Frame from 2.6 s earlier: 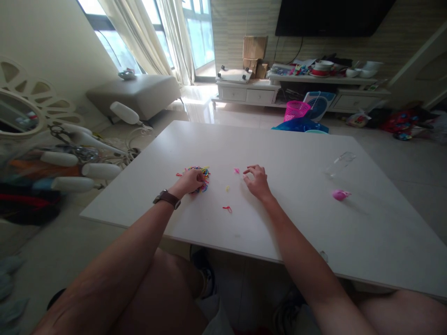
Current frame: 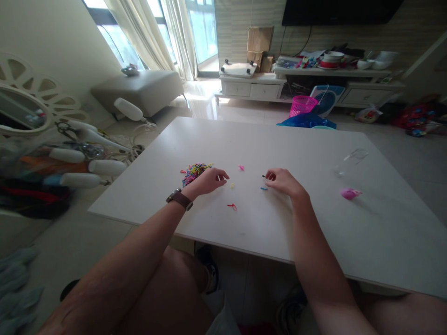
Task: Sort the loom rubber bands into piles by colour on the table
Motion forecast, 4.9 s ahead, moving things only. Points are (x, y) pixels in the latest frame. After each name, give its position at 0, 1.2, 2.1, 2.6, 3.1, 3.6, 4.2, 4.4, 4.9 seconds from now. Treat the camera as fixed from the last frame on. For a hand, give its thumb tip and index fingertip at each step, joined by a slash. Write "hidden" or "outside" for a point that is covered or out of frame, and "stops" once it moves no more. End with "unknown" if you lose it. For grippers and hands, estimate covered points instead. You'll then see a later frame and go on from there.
orange-red rubber band: hidden hidden hidden hidden hidden hidden (235, 184) (233, 190) (234, 206)
left hand: (226, 182)/(228, 181) (204, 176)/(205, 175) (207, 181)/(209, 181) (209, 177)/(210, 177) (212, 180)/(215, 178) (220, 176)/(219, 172) (234, 181)/(233, 177) (227, 181)/(228, 177) (230, 185)/(231, 181)
right hand: (268, 183)/(265, 180) (266, 169)/(263, 168) (261, 171)/(259, 170) (260, 171)/(258, 171) (259, 171)/(257, 171) (251, 172)/(250, 174) (236, 184)/(238, 181) (236, 197)/(234, 191) (240, 182)/(241, 181)

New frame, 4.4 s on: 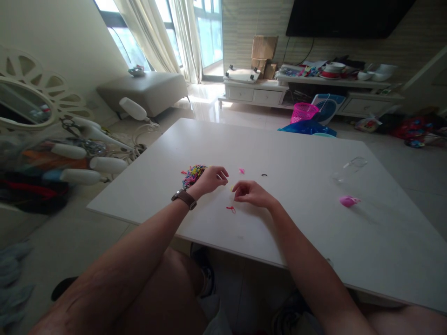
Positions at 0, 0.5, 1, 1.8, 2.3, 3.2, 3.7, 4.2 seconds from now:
orange-red rubber band: (233, 193) (233, 208) stops
left hand: (227, 183)/(228, 179) (230, 187)/(231, 184) (223, 179)/(224, 176) (227, 187)/(231, 184) (210, 176)/(213, 174) (208, 183)/(208, 182) (209, 179)/(209, 180) (224, 180)/(223, 180)
right hand: (235, 200)/(233, 194) (240, 185)/(241, 183) (241, 187)/(240, 187) (240, 187)/(238, 189) (241, 187)/(239, 188) (241, 186)/(239, 188) (241, 186)/(239, 188) (230, 196)/(221, 186)

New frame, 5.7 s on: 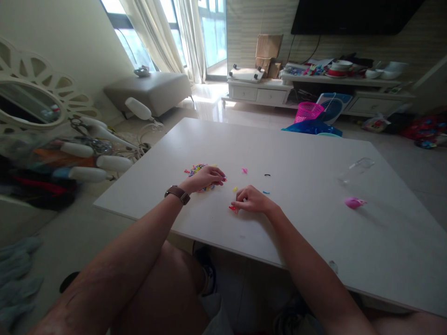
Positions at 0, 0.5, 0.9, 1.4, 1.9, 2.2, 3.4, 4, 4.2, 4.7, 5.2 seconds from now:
red rubber band: (221, 183) (229, 185) (232, 187) (234, 197) (235, 205) (238, 209) hidden hidden hidden hidden hidden
blue rubber band: hidden hidden hidden hidden hidden (230, 184) (264, 191) stops
left hand: (227, 179)/(224, 179) (233, 184)/(231, 183) (232, 186)/(232, 186) (231, 184)/(229, 183) (232, 184)/(230, 183) (232, 186)/(231, 183) (229, 189)/(229, 184) stops
right hand: (232, 204)/(240, 211) (234, 191)/(229, 190) (234, 190)/(230, 191) (236, 199)/(238, 197) (235, 205)/(234, 205) (235, 195)/(234, 193) (268, 189)/(266, 190) (260, 180)/(258, 182) stops

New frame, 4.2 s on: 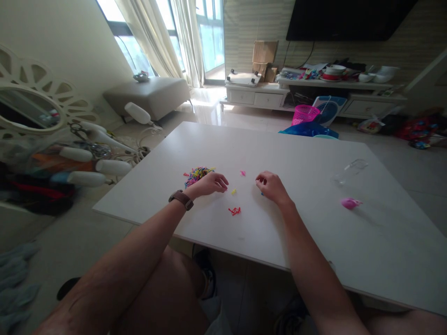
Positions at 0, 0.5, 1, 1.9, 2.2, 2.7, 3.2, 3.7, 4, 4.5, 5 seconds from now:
pink rubber band: (226, 188) (226, 187) (226, 188) (231, 188) (231, 188) (243, 175) stops
left hand: (225, 192)/(227, 187) (226, 192)/(227, 187) (226, 192)/(227, 187) (232, 192)/(232, 187) (232, 191)/(231, 185) (225, 183)/(225, 180) (213, 180)/(215, 178) (208, 192)/(211, 191) (208, 189)/(210, 189) (216, 184)/(218, 184) (228, 187)/(229, 181)
right hand: (259, 182)/(256, 183) (258, 181)/(257, 183) (258, 181)/(256, 183) (233, 192)/(230, 191) (232, 194)/(231, 195) (240, 186)/(239, 177) (242, 185)/(240, 178) (245, 183)/(244, 181) (246, 182)/(244, 181) (243, 184)/(241, 184) (233, 195)/(226, 190)

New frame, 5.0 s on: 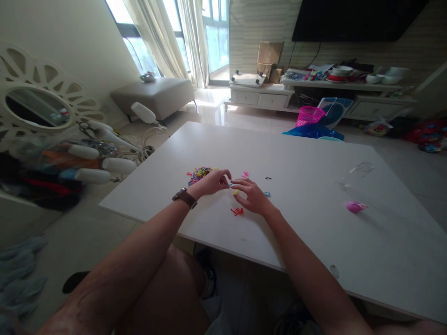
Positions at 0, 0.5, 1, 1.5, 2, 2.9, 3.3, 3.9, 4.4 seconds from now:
blue rubber band: (229, 182) (250, 183) (267, 192) stops
black rubber band: hidden hidden hidden hidden hidden hidden hidden (237, 186) (266, 174)
left hand: (231, 188)/(232, 182) (227, 186)/(231, 179) (211, 188)/(211, 187) (210, 189)/(211, 189) (210, 190)/(213, 188) (209, 190)/(212, 189) (212, 183)/(213, 183) (237, 187)/(234, 186) (225, 176)/(224, 175)
right hand: (236, 196)/(229, 191) (251, 185)/(247, 184) (269, 187)/(266, 187) (267, 190)/(263, 188) (267, 192)/(263, 192) (260, 189)/(257, 190) (275, 171)/(273, 170) (240, 190)/(238, 190) (266, 178)/(264, 176)

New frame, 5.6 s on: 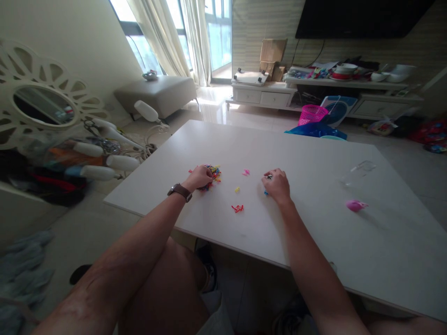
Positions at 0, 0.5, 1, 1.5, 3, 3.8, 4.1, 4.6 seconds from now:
dark rubber band: hidden hidden (232, 180) (232, 181) (266, 177) hidden hidden hidden
left hand: (211, 181)/(213, 181) (214, 177)/(214, 177) (229, 182)/(230, 182) (230, 183)/(230, 182) (211, 187)/(210, 184) stops
right hand: (265, 177)/(264, 177) (256, 178)/(255, 179) (238, 193)/(233, 187) (236, 195)/(230, 187) (261, 177)/(261, 179) stops

